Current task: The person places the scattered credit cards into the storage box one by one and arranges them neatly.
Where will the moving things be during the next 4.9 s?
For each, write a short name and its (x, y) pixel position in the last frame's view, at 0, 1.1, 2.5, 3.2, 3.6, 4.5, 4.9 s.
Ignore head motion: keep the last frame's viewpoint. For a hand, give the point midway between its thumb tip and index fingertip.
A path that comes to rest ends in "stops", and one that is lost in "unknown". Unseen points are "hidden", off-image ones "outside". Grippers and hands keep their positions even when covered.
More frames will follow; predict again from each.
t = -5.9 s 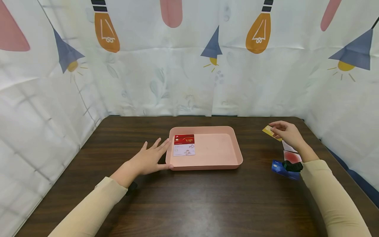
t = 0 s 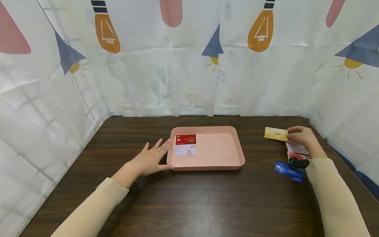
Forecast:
yellow card: hidden (264, 128) (222, 137) (205, 141) (198, 144) (187, 158) (187, 159)

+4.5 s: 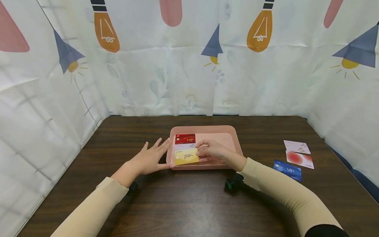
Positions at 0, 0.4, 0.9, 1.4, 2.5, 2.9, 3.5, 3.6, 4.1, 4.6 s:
right hand: (190, 152) (189, 154) (188, 159) (188, 161) (187, 162) (188, 162) (203, 150) (209, 149) (232, 142) (254, 135)

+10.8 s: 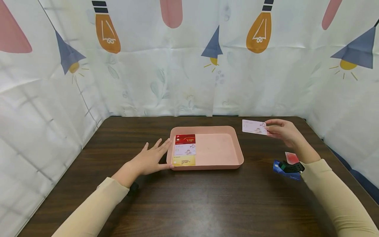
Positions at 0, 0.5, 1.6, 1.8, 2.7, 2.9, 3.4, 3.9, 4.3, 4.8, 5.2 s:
pale pink floral card: (255, 127) (241, 128) (208, 139) stops
right hand: (261, 126) (247, 128) (212, 136) (209, 137) (209, 134) (209, 133) (209, 134) stops

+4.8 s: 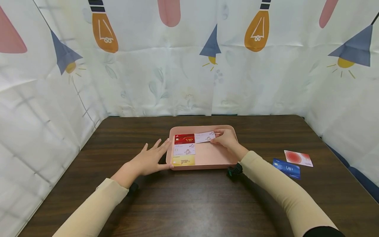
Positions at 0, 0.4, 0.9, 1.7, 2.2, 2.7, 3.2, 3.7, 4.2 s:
right hand: (207, 136) (207, 137) (207, 138) (207, 138) (213, 132) (232, 129) (258, 131) (277, 135) (293, 146)

